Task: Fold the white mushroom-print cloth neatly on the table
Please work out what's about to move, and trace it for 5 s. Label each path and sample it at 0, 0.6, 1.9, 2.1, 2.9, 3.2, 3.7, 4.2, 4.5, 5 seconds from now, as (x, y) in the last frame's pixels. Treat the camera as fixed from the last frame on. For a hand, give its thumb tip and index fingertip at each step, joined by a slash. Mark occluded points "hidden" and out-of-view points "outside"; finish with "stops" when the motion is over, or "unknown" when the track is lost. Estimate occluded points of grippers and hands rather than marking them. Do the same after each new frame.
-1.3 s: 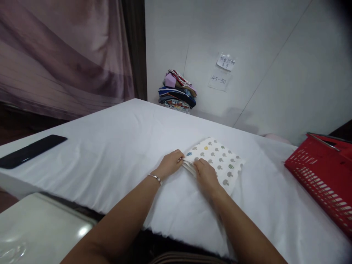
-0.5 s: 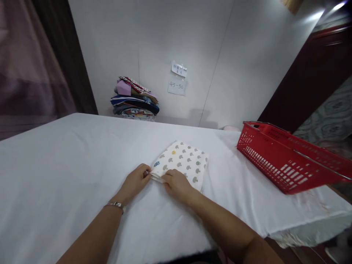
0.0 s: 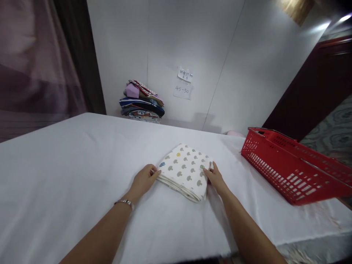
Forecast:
white mushroom-print cloth: (185, 170) (184, 161) (187, 160) stops
left hand: (160, 171)/(157, 173) (163, 177)/(162, 178) (181, 173)/(180, 177) (181, 174)/(180, 177) (181, 174)/(180, 177) (181, 177)/(180, 179) stops
right hand: (205, 170)/(211, 161) (203, 161)/(201, 158) (204, 174)/(199, 174) (204, 175)/(199, 175) (204, 177)/(199, 177) (202, 181)/(198, 178) (203, 178)/(198, 176) (213, 170)/(211, 170) (208, 173)/(208, 169) (211, 172)/(210, 168)

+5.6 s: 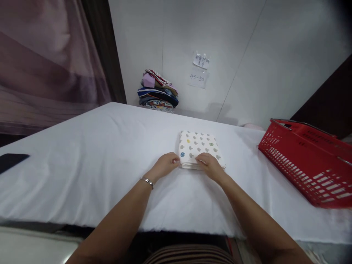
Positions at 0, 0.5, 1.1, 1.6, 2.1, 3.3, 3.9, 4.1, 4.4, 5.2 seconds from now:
right hand: (198, 161)/(194, 161) (190, 164)/(185, 163) (186, 162)/(183, 162) (187, 171)/(181, 170) (185, 173)/(184, 165) (182, 175)/(181, 163) (181, 166)/(181, 167) (182, 164)/(183, 167) (184, 165)/(186, 167) (178, 175)/(180, 162)

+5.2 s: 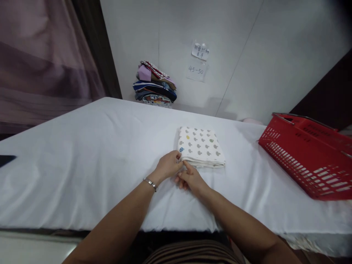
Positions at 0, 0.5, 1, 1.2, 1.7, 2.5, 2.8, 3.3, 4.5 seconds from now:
right hand: (178, 173)/(180, 160) (212, 166)/(208, 157) (223, 164)/(218, 158) (224, 164)/(218, 157) (206, 161)/(202, 159) (206, 160)/(199, 157) (202, 160)/(197, 159) (195, 160)/(192, 160) (201, 167)/(194, 163)

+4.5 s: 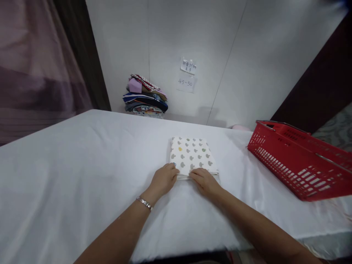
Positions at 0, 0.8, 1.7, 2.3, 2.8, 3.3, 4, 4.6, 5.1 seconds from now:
white mushroom-print cloth: (192, 156) (190, 158) (193, 158) (194, 160) (195, 161) (194, 160) (195, 159) (195, 161) (195, 163)
left hand: (174, 175)/(177, 178) (176, 174)/(174, 178) (182, 162)/(173, 158) (186, 164)/(184, 165) (186, 168)/(184, 165) (185, 167)/(184, 166) (186, 164)/(182, 166) (183, 158)/(184, 159) (180, 156)/(183, 160)
right hand: (195, 179)/(188, 175) (201, 163)/(201, 156) (206, 154)/(208, 147) (198, 148)/(198, 140) (192, 149)/(193, 143) (176, 150)/(176, 144) unknown

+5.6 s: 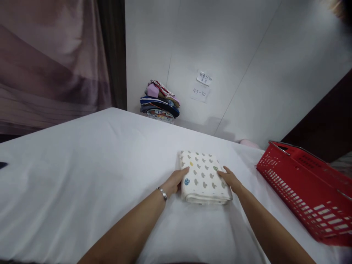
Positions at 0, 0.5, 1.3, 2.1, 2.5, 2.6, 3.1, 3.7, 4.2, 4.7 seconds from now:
white mushroom-print cloth: (203, 176) (203, 176) (205, 176) (212, 183) (227, 188) (213, 189) (187, 185) (190, 184) stops
left hand: (191, 168)/(190, 173) (191, 172)/(191, 171) (193, 174)/(193, 175) (181, 180)/(187, 164) (191, 157)/(189, 141) (192, 145)/(186, 130) (178, 157)/(172, 160) (180, 164)/(175, 156) unknown
right hand: (218, 171)/(224, 166) (194, 172)/(192, 165) (196, 197)/(194, 180) (227, 206)/(231, 188) (264, 185)/(270, 164) (256, 176)/(255, 158) (209, 169)/(214, 163) (221, 171)/(219, 171) (215, 187)/(218, 193) (217, 189)/(219, 196)

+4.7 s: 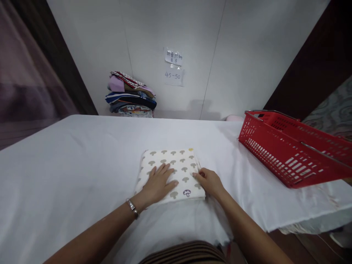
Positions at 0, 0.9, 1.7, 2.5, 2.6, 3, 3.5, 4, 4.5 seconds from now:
left hand: (176, 182)/(175, 171) (176, 181)/(173, 169) (174, 183)/(174, 171) (168, 179)/(167, 167) (167, 178)/(165, 165) (167, 178)/(165, 167) (168, 185)/(166, 171) (168, 187)/(167, 173) unknown
right hand: (196, 174)/(199, 178) (199, 170)/(198, 170) (196, 159)/(195, 152) (198, 159)/(196, 153) (197, 160)/(196, 154) (198, 169)/(198, 159) (196, 175)/(194, 162) (171, 185)/(173, 170) (182, 167)/(186, 156)

